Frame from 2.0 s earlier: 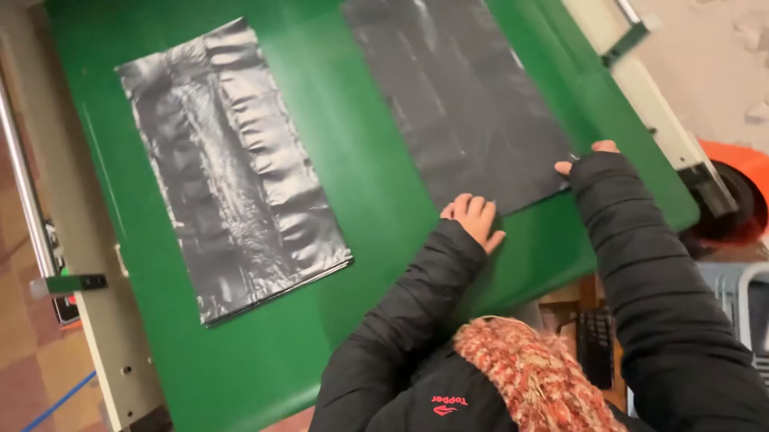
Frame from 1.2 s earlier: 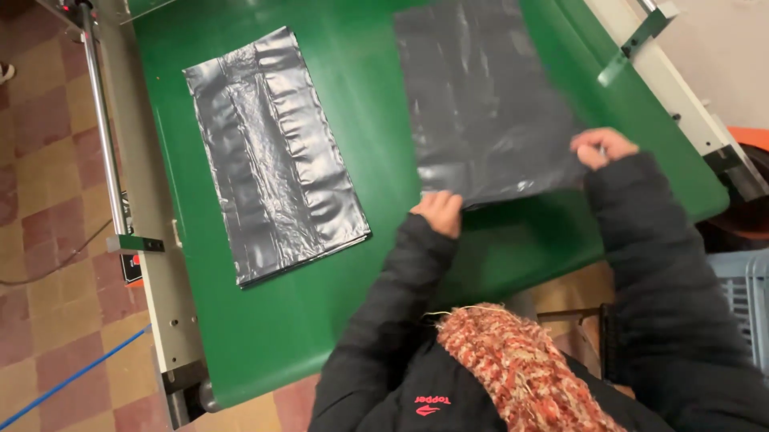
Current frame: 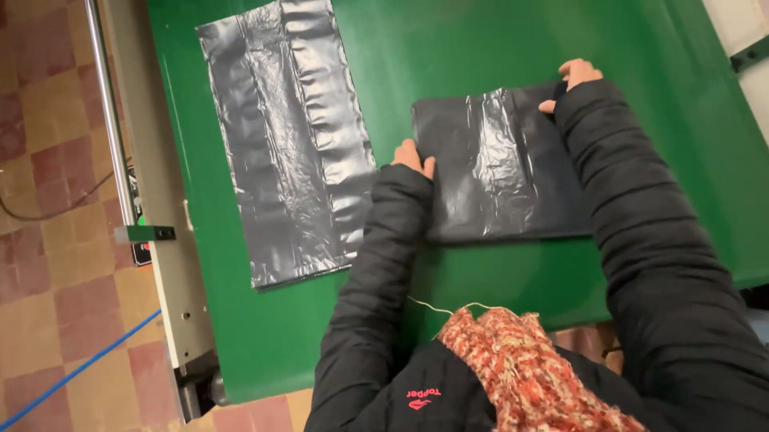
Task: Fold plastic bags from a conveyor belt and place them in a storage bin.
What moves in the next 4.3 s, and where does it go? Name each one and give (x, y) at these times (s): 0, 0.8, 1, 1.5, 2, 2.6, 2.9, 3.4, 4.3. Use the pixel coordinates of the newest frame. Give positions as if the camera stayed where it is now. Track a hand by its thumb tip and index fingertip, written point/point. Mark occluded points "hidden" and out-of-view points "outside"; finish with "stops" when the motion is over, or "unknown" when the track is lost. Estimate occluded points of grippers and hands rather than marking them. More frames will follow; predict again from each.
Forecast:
dark gray plastic bag: (502, 166) (498, 214) (501, 223) (529, 237) stops
glossy dark gray plastic bag: (292, 142) (292, 142) (292, 142) (292, 142) (292, 142) (306, 153) (324, 171) (385, 225) (398, 191)
left hand: (435, 157)/(418, 152) (401, 192)/(417, 181) (444, 253)/(431, 222) (496, 259)/(495, 254) (444, 251)/(426, 235) (359, 260)/(347, 242) (339, 311)/(338, 299) (292, 277)/(293, 257) (316, 182)/(292, 169)
right hand: (545, 101)/(566, 69) (562, 244)/(552, 239) (554, 254)/(547, 239) (534, 293)/(525, 274) (596, 235)/(605, 234) (371, 238)/(367, 205) (403, 274)/(385, 271) (455, 236)/(457, 225) (399, 144)/(405, 119)

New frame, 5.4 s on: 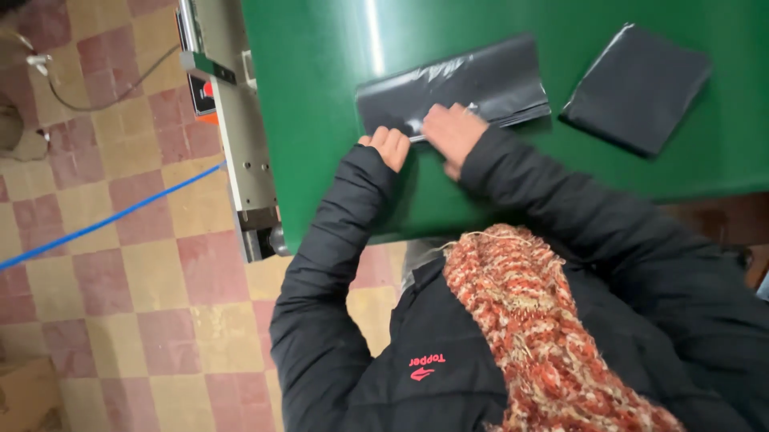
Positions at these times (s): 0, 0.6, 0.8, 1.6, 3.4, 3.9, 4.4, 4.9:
dark gray plastic bag: (638, 90) (638, 90) (638, 90) (644, 122) hidden hidden hidden hidden
glossy dark gray plastic bag: (454, 94) (493, 106) (490, 112) (649, 108) hidden hidden hidden hidden
left hand: (402, 154)/(402, 144) (456, 96)/(435, 101) (455, 97)/(441, 92) (615, 90)/(598, 72) (555, 148)/(542, 156) (272, 139)/(249, 144) (244, 70)/(208, 57) (219, 65)/(168, 58)
right hand: (449, 159)/(430, 133) (514, 123)/(503, 109) (505, 135)/(497, 124) (668, 116)/(744, 90) unknown

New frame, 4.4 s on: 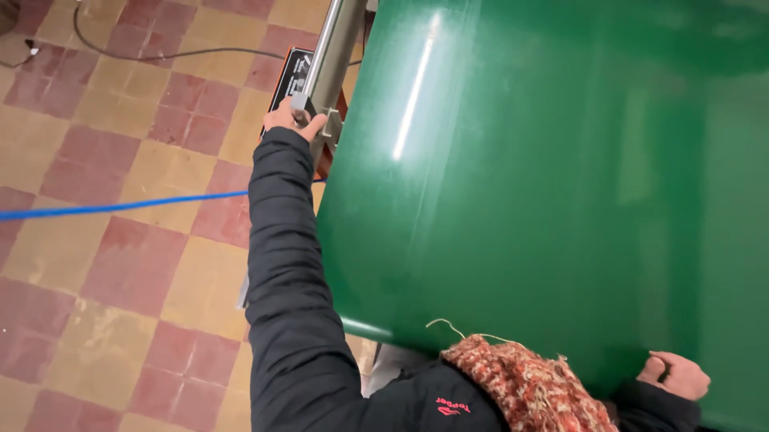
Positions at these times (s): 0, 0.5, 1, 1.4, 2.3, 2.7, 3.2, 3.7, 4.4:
left hand: (325, 125)/(298, 99) (313, 115)/(270, 87) (502, 328)/(494, 326) (517, 375)/(514, 372) (552, 384)/(549, 367) (556, 393)/(555, 385) (537, 331)/(544, 360) (518, 309)/(521, 349) (537, 384)/(533, 379)
right hand: (647, 350)/(652, 352) (639, 350)/(638, 354) (560, 324)/(557, 310) (502, 370)/(481, 346) (529, 341)/(514, 341) (559, 402)/(542, 386) (519, 320)/(527, 309) (525, 378)/(525, 360) (514, 420)/(501, 359)

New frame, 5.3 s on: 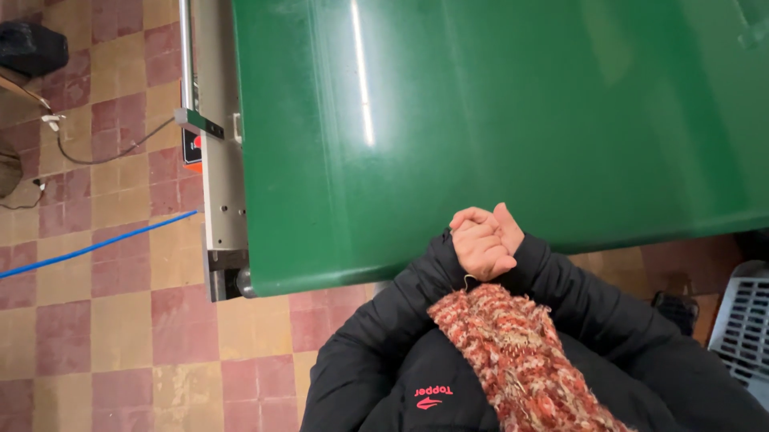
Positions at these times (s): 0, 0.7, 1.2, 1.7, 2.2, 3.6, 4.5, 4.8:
left hand: (518, 258)/(498, 254) (515, 253)/(504, 207) (506, 248)/(510, 229) (505, 269)/(512, 262) (504, 273)/(506, 272) (501, 261)/(481, 267) (563, 200)/(562, 160) (557, 203)/(557, 162)
right hand: (492, 204)/(458, 220) (596, 178)/(511, 176) (505, 213)/(479, 208) (484, 245)/(504, 251) (493, 237)/(500, 249) (537, 210)/(527, 197) (665, 115)/(725, 99) (664, 136)/(723, 124)

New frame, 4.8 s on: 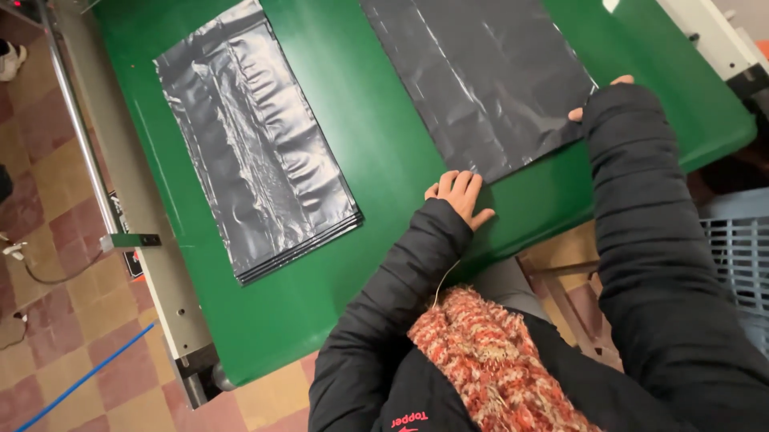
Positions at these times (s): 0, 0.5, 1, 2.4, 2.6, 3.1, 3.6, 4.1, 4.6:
dark gray plastic bag: (481, 60) (474, 57) (461, 149) (455, 141) (457, 144) (478, 150) (509, 139) (491, 127) (495, 132)
glossy dark gray plastic bag: (256, 144) (256, 144) (256, 144) (256, 144) (256, 144) (256, 144) (256, 144) (256, 144) (259, 165)
left hand: (490, 215)/(477, 177) (498, 186)/(475, 166) (414, 256)/(409, 252) (362, 128)/(400, 133) (380, 155)/(378, 147) (452, 209)/(449, 201) (476, 125)/(463, 131) (433, 161)/(417, 146) (343, 239)/(316, 213)
right hand: (574, 114)/(623, 88) (586, 71)/(605, 41) (579, 228)/(567, 207) (519, 152)/(509, 145) (522, 163)/(512, 154) (455, 205)/(439, 188) (533, 160)/(535, 152) (466, 148)/(463, 114) (350, 201)/(339, 178)

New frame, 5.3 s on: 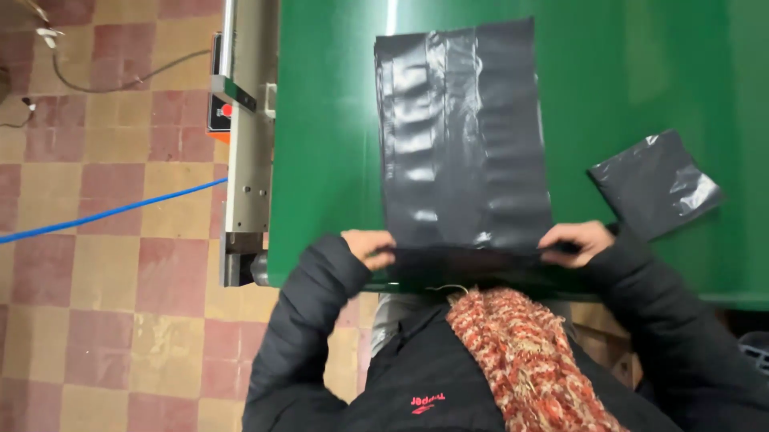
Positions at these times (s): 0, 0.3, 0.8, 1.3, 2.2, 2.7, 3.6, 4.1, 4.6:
dark gray plastic bag: (656, 185) (656, 185) (656, 185) (656, 185) (656, 185) (656, 185) (659, 221) hidden hidden
glossy dark gray plastic bag: (461, 156) (476, 143) (473, 138) (464, 171) (511, 190) (548, 195) (676, 201) hidden hidden
left hand: (391, 251)/(390, 242) (406, 95)/(398, 84) (428, 95)/(416, 84) (365, 145)/(395, 146) (479, 169)/(470, 194) (528, 178)/(517, 167) (656, 186)/(657, 175) (690, 293)/(713, 284) (560, 269)/(560, 262)
right hand: (547, 254)/(540, 239) (541, 102)/(548, 88) (508, 82)/(516, 60) (526, 194)/(521, 191) (503, 247)/(492, 237) (551, 220)/(569, 207) (699, 204)/outside unknown

